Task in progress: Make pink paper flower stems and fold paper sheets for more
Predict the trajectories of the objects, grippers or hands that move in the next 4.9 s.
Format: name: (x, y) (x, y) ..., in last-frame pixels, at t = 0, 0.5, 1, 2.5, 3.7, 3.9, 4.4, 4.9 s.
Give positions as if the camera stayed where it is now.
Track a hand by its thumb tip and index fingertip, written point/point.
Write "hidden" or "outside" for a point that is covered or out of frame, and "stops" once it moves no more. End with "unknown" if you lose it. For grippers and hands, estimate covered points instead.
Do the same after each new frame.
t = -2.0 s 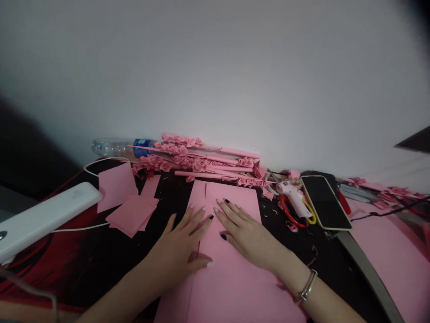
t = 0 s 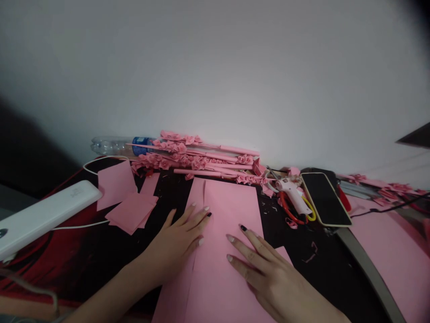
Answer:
left hand: (198, 235)/(212, 217) (205, 245)/(214, 220) stops
right hand: (255, 268)/(228, 259) (253, 282)/(228, 251) (228, 250)/(222, 217) (243, 268)/(240, 223) (205, 207)/(211, 184) (202, 203)/(208, 182) (232, 237)/(227, 210) (287, 302)/(270, 260)

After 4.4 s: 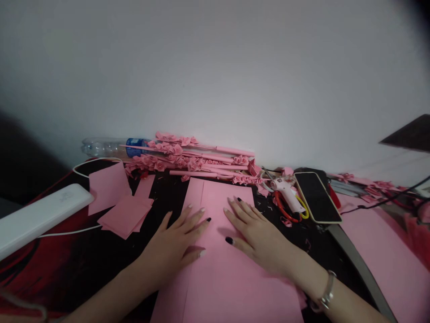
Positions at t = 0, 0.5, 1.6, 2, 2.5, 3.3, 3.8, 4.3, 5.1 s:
pink paper sheet: (228, 262) (230, 264) (232, 267) (240, 253) (239, 243) (237, 217) (240, 199) (246, 211) (232, 228)
left hand: (201, 246)/(211, 221) (202, 247)/(210, 221) (200, 240)/(207, 213) (211, 232)/(207, 196) (217, 240)/(217, 213) (208, 228)/(205, 202) (207, 197)/(202, 185) (220, 177)/(215, 172) (229, 190)/(228, 193)
right hand: (229, 237)/(224, 210) (283, 298)/(266, 258) (278, 258)/(294, 272) (288, 230)/(290, 237) (278, 225)/(274, 216) (285, 237)/(282, 220) (300, 210)/(297, 206) (305, 176)/(310, 189) (257, 209)/(258, 208)

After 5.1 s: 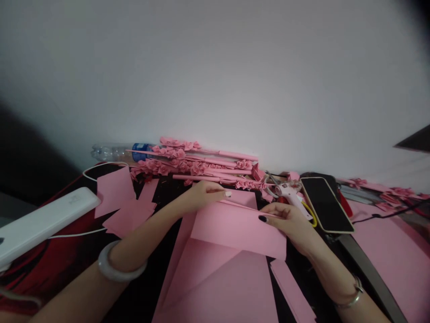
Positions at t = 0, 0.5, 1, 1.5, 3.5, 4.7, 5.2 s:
pink paper sheet: (234, 235) (227, 239) (225, 239) (225, 239) (235, 230) (256, 229) (256, 231)
left hand: (230, 196)/(230, 198) (219, 217)/(221, 206) (216, 210)/(216, 208) (213, 210)/(212, 208) (200, 204)/(205, 205) (216, 226)/(223, 227) (216, 228)/(219, 221)
right hand: (260, 216)/(261, 215) (256, 220)/(257, 217) (254, 222)/(256, 217) (260, 210)/(257, 218) (290, 218)/(278, 199) (290, 235)/(295, 218) (289, 236)/(290, 217)

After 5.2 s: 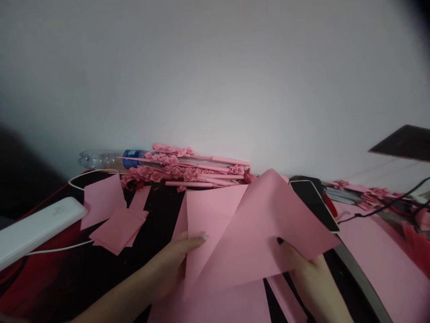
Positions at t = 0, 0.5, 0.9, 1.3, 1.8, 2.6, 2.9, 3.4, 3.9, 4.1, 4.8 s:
pink paper sheet: (249, 235) (245, 244) (232, 242) (233, 241) (237, 258) (231, 237) (229, 225) (224, 219) (230, 213) stops
left hand: (209, 234)/(213, 227) (211, 205)/(209, 185) (216, 208)/(218, 211) (217, 215)/(215, 211) (204, 209)/(204, 211) (201, 209)/(206, 196) (208, 214)/(203, 189) (204, 205)/(184, 179) (203, 212)/(206, 221) (204, 211)/(204, 221) (201, 208)/(200, 221)
right hand: (279, 238)/(280, 220) (286, 222)/(282, 203) (265, 217)/(257, 208) (257, 223)/(249, 221) (279, 219)/(272, 215) (262, 214)/(260, 201) (266, 209)/(268, 192) (253, 224)/(251, 224) (260, 218)/(256, 210) (264, 215)/(257, 210) (258, 221)/(254, 231)

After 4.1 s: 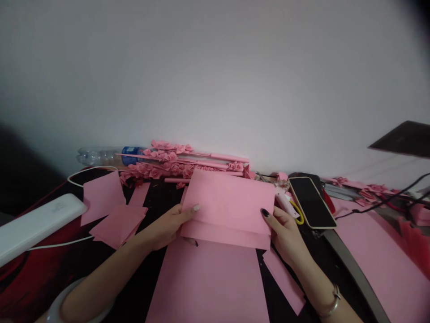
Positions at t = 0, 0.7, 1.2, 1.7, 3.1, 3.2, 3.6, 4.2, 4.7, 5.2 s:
pink paper sheet: (227, 209) (225, 208) (226, 206) (224, 201) (228, 199) (228, 199) (227, 199) (223, 197) (223, 197) (223, 201)
right hand: (262, 211)/(256, 206) (256, 217)/(253, 227) (256, 217)/(255, 218) (259, 213)/(254, 214) (257, 216)/(266, 224) (256, 216)/(265, 223) (257, 215)/(264, 223) (294, 197)/(319, 190) (302, 197)/(317, 190) (256, 213)/(254, 219)

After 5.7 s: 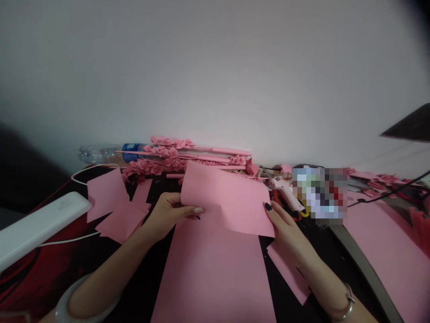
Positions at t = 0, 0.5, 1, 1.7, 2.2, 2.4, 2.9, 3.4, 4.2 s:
pink paper sheet: (226, 199) (229, 191) (228, 203) (230, 195) (232, 193) stops
right hand: (265, 205)/(261, 209) (266, 207)/(268, 208) (258, 212)/(258, 211) (259, 211)/(262, 215) (262, 212)/(275, 221) (265, 209)/(276, 218) (268, 207)/(277, 214) stops

